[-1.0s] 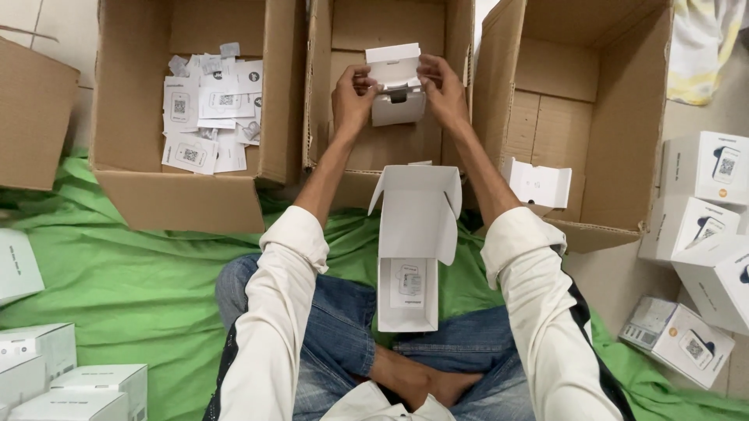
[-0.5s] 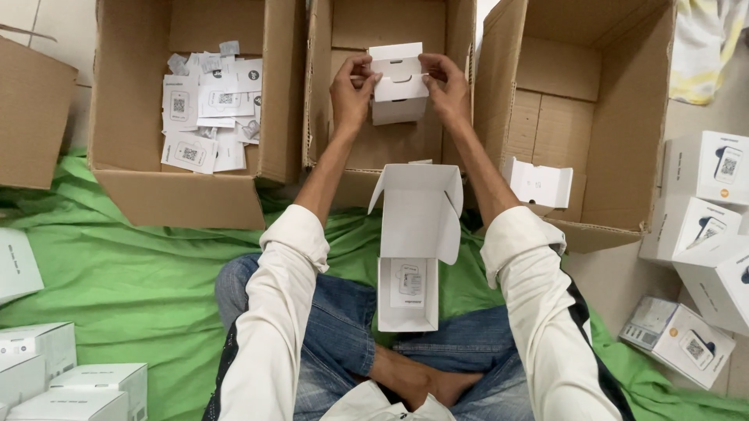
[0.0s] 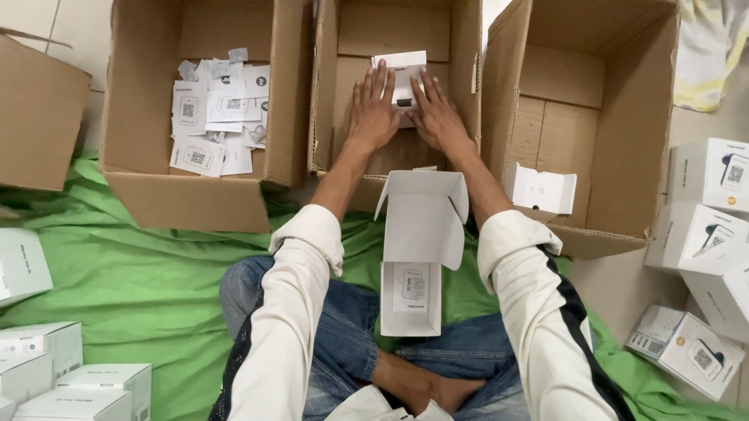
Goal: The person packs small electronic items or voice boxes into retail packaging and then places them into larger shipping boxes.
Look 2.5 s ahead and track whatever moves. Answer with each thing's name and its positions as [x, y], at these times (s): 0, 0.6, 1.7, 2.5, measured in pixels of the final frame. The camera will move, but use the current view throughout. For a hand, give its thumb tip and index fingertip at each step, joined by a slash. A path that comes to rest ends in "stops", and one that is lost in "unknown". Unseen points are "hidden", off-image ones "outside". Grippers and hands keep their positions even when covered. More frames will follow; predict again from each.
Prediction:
white cardboard insert holding a device: [401, 84] [402, 134] stops
white QR code leaflets: [412, 287] [412, 287] [419, 270] [383, 244]
left hand: [402, 111]/[391, 68] [383, 255]/[380, 225] [420, 313]/[420, 272] [363, 328]/[340, 262]
right hand: [409, 113]/[413, 75] [497, 252]/[485, 238] [449, 324]/[438, 315] [399, 304]/[412, 288]

